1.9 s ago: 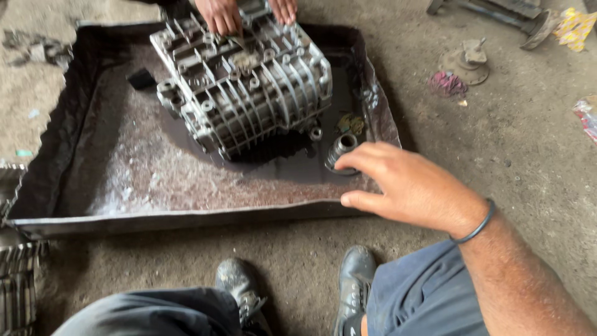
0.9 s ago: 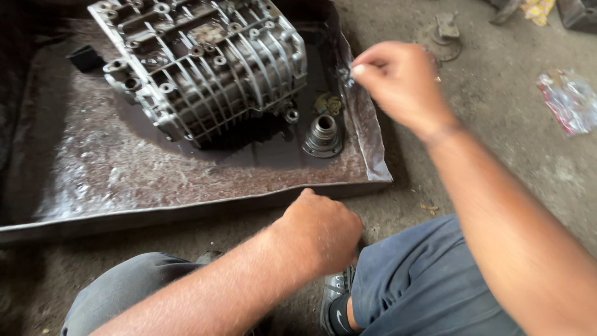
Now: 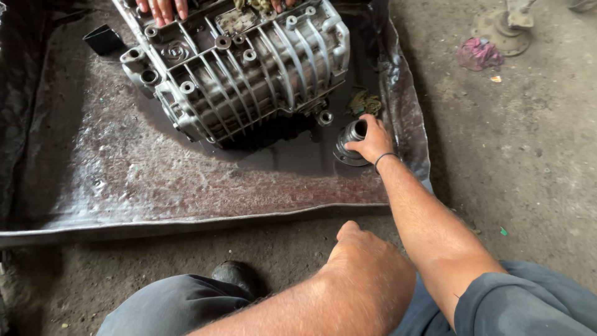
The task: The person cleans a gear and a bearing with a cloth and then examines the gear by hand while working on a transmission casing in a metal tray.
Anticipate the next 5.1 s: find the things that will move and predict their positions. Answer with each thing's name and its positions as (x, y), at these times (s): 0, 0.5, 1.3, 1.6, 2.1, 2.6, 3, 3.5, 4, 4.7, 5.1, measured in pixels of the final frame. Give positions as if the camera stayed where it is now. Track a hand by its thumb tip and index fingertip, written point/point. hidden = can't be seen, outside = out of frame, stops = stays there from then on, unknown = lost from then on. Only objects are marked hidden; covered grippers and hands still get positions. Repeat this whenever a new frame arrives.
flanged metal gear hub: (353, 142) (334, 160) (334, 143) (326, 144) (307, 134) (306, 152) (307, 149) (318, 149) (324, 153) stops
yellow-green cleaning rag: (365, 103) (365, 103) (365, 103) (365, 103) (365, 103) (365, 103) (365, 103) (365, 103) (365, 103) (351, 106) (343, 138)
left hand: (374, 317)/(371, 294) (374, 305)/(372, 285) (340, 195)/(328, 180) (326, 132)/(297, 137) (291, 107)/(280, 121) (291, 121)/(281, 131) (293, 126)/(283, 136) (305, 140)/(295, 146) (313, 147)/(305, 154) (312, 151)/(302, 151) (312, 152)/(301, 150)
right hand: (346, 147)/(362, 117) (328, 164)/(349, 136) (330, 148)/(351, 135) (328, 139)/(334, 131) (315, 141)/(327, 116) (329, 150)/(324, 142) (348, 137)/(347, 133) (336, 146)/(344, 135) (348, 130)/(355, 118) (340, 136)/(350, 114) (344, 146)/(352, 139)

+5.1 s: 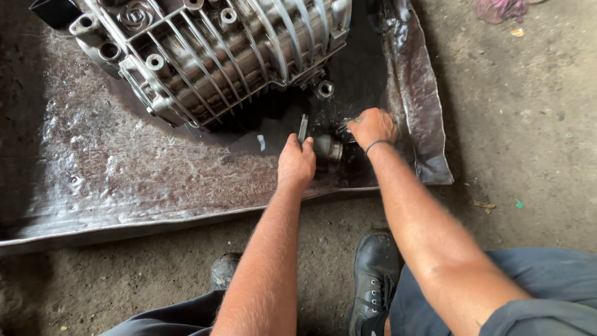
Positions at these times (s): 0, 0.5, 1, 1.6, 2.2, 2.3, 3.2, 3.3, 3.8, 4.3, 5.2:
flanged metal gear hub: (322, 147) (311, 147) (308, 147) (302, 146) (292, 150) (303, 149) (297, 145) (294, 146) (294, 146) (288, 137) (287, 147)
yellow-green cleaning rag: (349, 130) (355, 135) (368, 134) (304, 127) (297, 140) (315, 125) (320, 140) (306, 135) (322, 159) (291, 165) (324, 137)
left hand: (309, 139)/(296, 135) (295, 138)/(286, 135) (291, 137)/(284, 133) (291, 134)/(289, 131) (281, 135)/(277, 130) (288, 136)/(281, 131) (277, 133)/(269, 130) (275, 132)/(267, 130) (269, 136)/(261, 134) (262, 138)/(257, 140) (259, 141)/(252, 144)
right hand: (347, 126)/(356, 117) (352, 149)/(355, 126) (363, 120)/(360, 116) (303, 122)/(306, 113) (303, 149)/(299, 130) (312, 132)/(315, 124) (313, 120)/(310, 123) (305, 125)/(304, 123) (322, 139)/(310, 149) (298, 150)/(289, 159) (326, 149)/(324, 123)

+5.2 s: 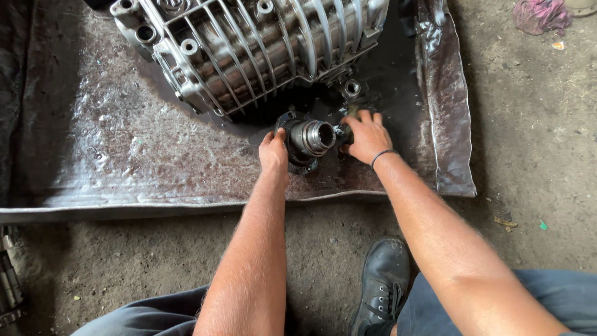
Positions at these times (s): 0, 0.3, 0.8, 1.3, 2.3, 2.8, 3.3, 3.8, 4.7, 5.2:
flanged metal gear hub: (307, 139) (309, 137) (311, 137) (307, 141) (307, 128) (315, 142) (321, 144) (310, 146) (325, 155) (338, 155)
yellow-green cleaning rag: (346, 133) (371, 110) (361, 126) (305, 113) (312, 139) (328, 126) (340, 126) (320, 138) (343, 140) (406, 121)
left hand: (281, 130)/(273, 132) (282, 129)/(273, 131) (278, 128)/(283, 127) (286, 123)/(294, 123) (301, 123)/(307, 122) (304, 122)/(308, 122) (306, 123)/(312, 124) (302, 122)/(309, 124) (305, 130)/(310, 132) (321, 137)/(323, 134)
right hand: (347, 145)/(347, 119) (355, 140)/(359, 116) (369, 105)/(361, 105) (297, 107)/(304, 105) (312, 140)/(312, 131) (324, 124)/(326, 118) (332, 124)/(333, 119) (318, 137)/(315, 130) (342, 130)/(344, 126) (396, 120)/(393, 110)

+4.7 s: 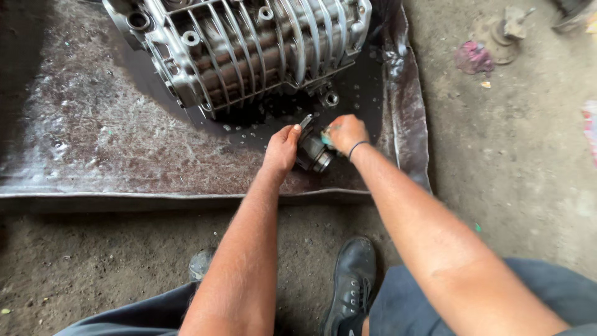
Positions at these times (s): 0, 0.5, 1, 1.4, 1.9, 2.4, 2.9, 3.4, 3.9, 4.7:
flanged metal gear hub: (313, 149) (326, 150) (332, 166) (316, 149) (312, 145) (301, 141) (298, 132) (293, 138) (298, 136) (308, 143)
yellow-green cleaning rag: (327, 138) (389, 117) (373, 129) (352, 126) (349, 119) (326, 118) (306, 144) (285, 130) (335, 154) (341, 141)
left hand: (297, 125)/(299, 129) (312, 132)/(311, 131) (314, 146)/(317, 144) (294, 133)/(296, 134) (282, 130)/(292, 136) (275, 123)/(288, 128) (267, 124)/(282, 125) (268, 127)/(284, 127) (266, 127)/(280, 127) (283, 125)/(291, 132)
right hand: (327, 128)/(328, 126) (381, 115)/(377, 107) (370, 121)/(368, 113) (350, 137)/(350, 120) (344, 131)/(348, 110) (331, 111)/(327, 112) (321, 156)/(310, 151) (291, 122)/(285, 113) (340, 148)/(331, 145) (348, 137)/(341, 128)

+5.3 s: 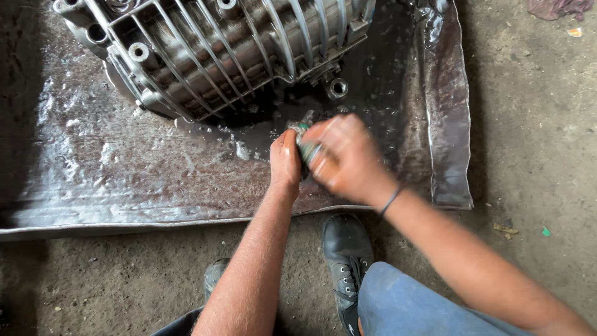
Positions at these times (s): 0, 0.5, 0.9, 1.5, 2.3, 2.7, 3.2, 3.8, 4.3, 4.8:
flanged metal gear hub: (305, 159) (323, 155) (310, 158) (328, 146) (328, 165) (312, 168) (328, 164) (326, 156) (308, 156) (302, 150)
yellow-green cleaning rag: (305, 142) (330, 130) (319, 129) (347, 118) (328, 131) (318, 138) (354, 129) (359, 125) (320, 121) (318, 112)
left hand: (293, 129)/(305, 136) (297, 129)/(309, 136) (293, 131)/(302, 133) (296, 133)/(306, 137) (301, 129)/(316, 150) (300, 130)/(315, 150) (302, 130)/(315, 149) (303, 127)/(304, 134) (297, 124)/(309, 142) (290, 121)/(302, 138)
right hand: (322, 156)/(318, 133) (327, 124)/(326, 120) (315, 145)/(321, 120) (330, 125)/(337, 119) (327, 140)/(329, 138) (326, 171)/(326, 138) (349, 135)/(362, 131) (370, 147)/(355, 129) (317, 163)/(312, 150) (312, 148)/(311, 136)

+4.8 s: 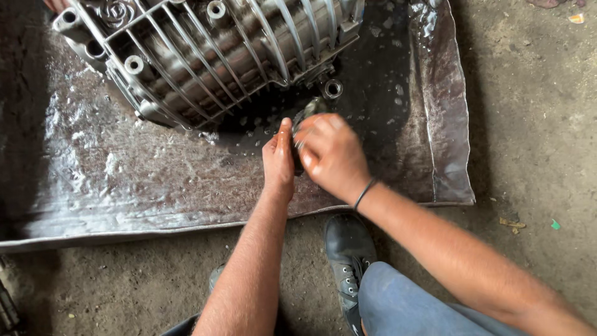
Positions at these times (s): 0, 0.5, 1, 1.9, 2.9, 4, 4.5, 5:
flanged metal gear hub: (299, 149) (299, 154) (315, 146) (313, 141) (307, 138) (323, 145) stops
yellow-green cleaning rag: (311, 111) (300, 119) (325, 113) (361, 103) (318, 130) (378, 142) (356, 150) (361, 150)
left hand: (286, 122)/(299, 137) (280, 120)/(294, 137) (281, 119)/(297, 133) (272, 119)/(288, 126) (268, 119)/(292, 129) (283, 119)/(295, 123) (285, 119)/(300, 123) (291, 118)/(306, 125)
right hand: (308, 147)/(305, 135) (305, 141)/(305, 132) (329, 122)/(323, 127) (358, 140)/(356, 114) (328, 138)/(320, 122) (345, 156)/(346, 132) (351, 141)/(349, 133) (349, 158)/(354, 137)

